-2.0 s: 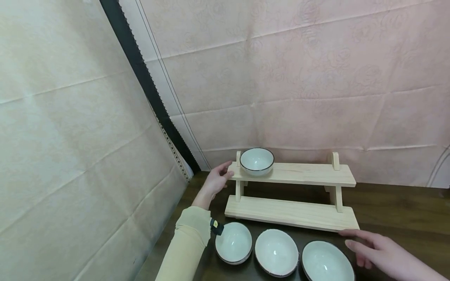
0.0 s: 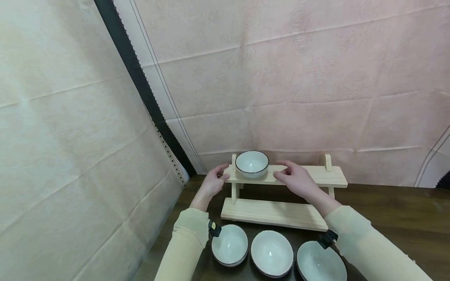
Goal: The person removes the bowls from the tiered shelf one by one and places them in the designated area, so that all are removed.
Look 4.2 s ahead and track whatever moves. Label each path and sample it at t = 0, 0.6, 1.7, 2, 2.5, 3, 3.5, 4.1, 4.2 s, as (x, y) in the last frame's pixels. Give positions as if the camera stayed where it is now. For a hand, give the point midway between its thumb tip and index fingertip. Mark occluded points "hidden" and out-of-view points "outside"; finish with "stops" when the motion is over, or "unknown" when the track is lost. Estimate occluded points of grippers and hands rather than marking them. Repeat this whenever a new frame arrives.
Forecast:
white bowl with dark rim: (252, 164) (252, 164) (252, 165) (252, 165) (252, 164) (255, 164) (265, 170) (303, 201) (314, 208)
right hand: (273, 168) (267, 159) (262, 161) (262, 161) (263, 161) (267, 163) (277, 171) (318, 199) (328, 205)

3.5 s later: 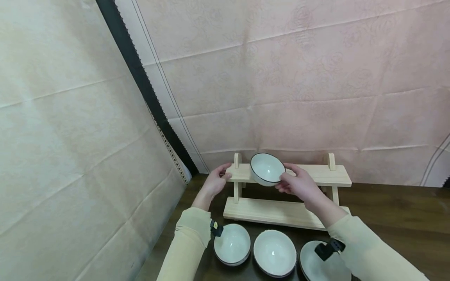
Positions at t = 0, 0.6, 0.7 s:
white bowl with dark rim: (267, 169) (306, 201) (317, 208)
right hand: (279, 170) (321, 199) (332, 205)

